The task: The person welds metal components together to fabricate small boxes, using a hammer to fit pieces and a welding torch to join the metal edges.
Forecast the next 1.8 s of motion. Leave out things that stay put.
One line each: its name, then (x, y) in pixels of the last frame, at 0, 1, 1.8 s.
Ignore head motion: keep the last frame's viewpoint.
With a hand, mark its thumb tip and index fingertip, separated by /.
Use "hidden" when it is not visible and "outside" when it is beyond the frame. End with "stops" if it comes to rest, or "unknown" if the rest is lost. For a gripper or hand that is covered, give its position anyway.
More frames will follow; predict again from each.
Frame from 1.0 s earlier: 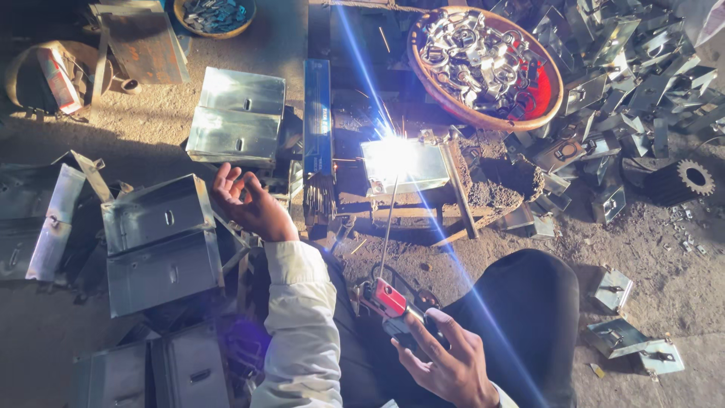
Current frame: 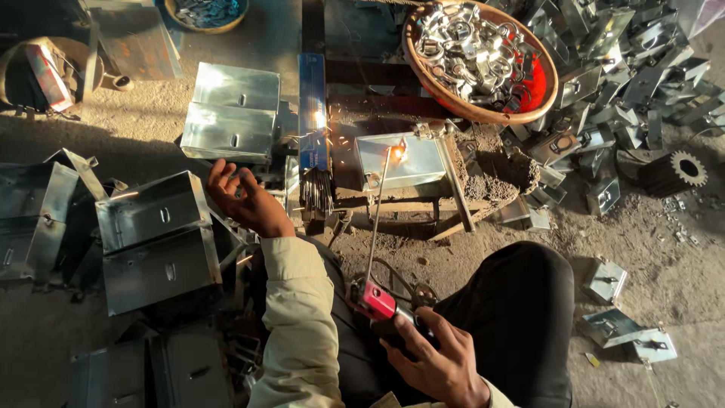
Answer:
red and black welding electrode holder with rod: (383, 307) (387, 294) (471, 331)
left hand: (243, 175)/(225, 165) (246, 175)/(225, 165) (268, 176)/(251, 157)
right hand: (387, 347)/(402, 315) (390, 339)/(403, 303) (471, 326)/(501, 305)

